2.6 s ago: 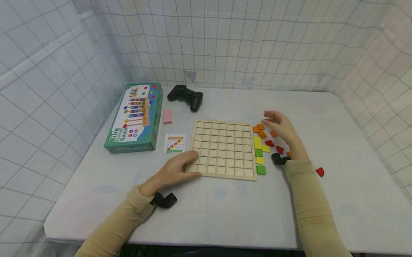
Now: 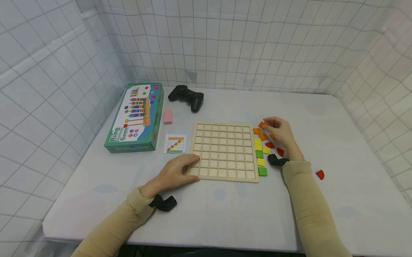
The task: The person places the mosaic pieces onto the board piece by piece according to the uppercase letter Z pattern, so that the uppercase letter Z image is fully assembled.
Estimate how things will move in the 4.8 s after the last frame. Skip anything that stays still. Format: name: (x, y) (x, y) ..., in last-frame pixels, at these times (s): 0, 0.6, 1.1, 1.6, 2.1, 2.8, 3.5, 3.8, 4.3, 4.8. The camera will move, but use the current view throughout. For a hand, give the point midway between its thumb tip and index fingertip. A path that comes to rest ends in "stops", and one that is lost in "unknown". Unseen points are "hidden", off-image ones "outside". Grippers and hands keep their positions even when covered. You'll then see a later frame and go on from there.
orange square tile: (262, 125) (243, 118) (212, 126) (208, 132) stops
right hand: (256, 123) (239, 115) (207, 122) (201, 127) (201, 129) (223, 118) (246, 119) (249, 121) (249, 123) (251, 124)

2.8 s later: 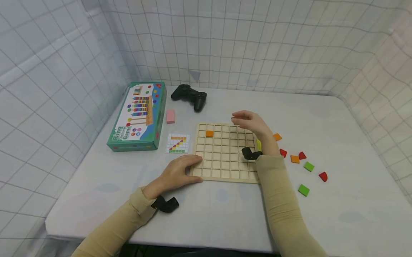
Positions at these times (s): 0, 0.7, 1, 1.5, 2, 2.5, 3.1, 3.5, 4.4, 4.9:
orange square tile: (260, 132) (260, 132) (260, 132) (260, 132) (260, 132) (259, 132) (260, 132) (257, 124) (218, 132) (218, 134)
right hand: (226, 118) (249, 119) (252, 121) (252, 124) (253, 125) (253, 128) (253, 130) (250, 124) (212, 129) (212, 132)

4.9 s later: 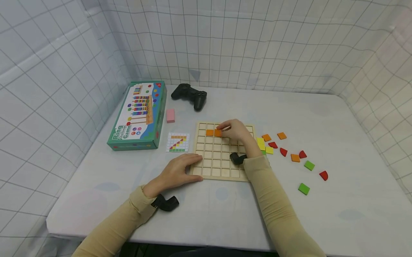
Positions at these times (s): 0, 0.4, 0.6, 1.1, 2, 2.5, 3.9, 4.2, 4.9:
orange square tile: (281, 136) (281, 136) (281, 136) (281, 136) (281, 136) (281, 136) (282, 136) (283, 135) (259, 123)
right hand: (212, 131) (218, 125) (227, 119) (255, 116) (281, 121) (279, 125) (276, 133) (275, 134) (254, 121)

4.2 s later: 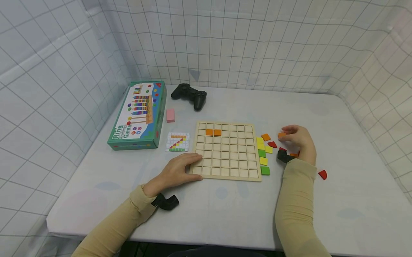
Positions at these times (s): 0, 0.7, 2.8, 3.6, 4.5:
orange square tile: (282, 135) (259, 123) (225, 133) stops
right hand: (274, 133) (253, 121) (255, 117) (260, 126) (260, 131)

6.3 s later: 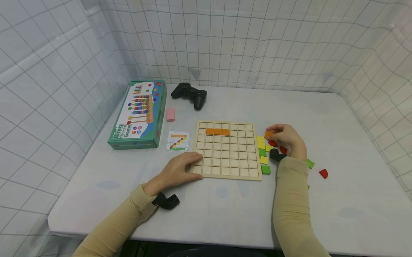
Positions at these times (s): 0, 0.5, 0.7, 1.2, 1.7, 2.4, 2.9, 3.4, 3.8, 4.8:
orange square tile: (268, 134) (265, 129) (257, 125) (240, 127) (234, 130) stops
right hand: (260, 134) (259, 129) (252, 124) (235, 125) (230, 129) (237, 123) (260, 115) (285, 114) (293, 128) (289, 150)

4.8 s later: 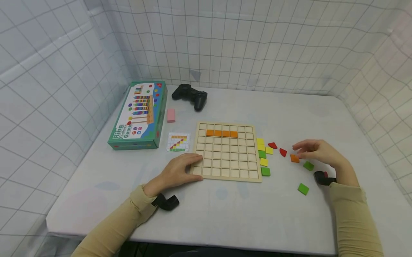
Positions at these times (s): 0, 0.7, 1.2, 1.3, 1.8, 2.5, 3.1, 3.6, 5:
orange square tile: (295, 158) (295, 158) (295, 158) (295, 158) (296, 157) (271, 137) (244, 131) (242, 134) (242, 135)
right hand: (289, 152) (288, 156) (287, 157) (287, 158) (287, 158) (265, 136) (240, 129) (237, 131) (253, 137)

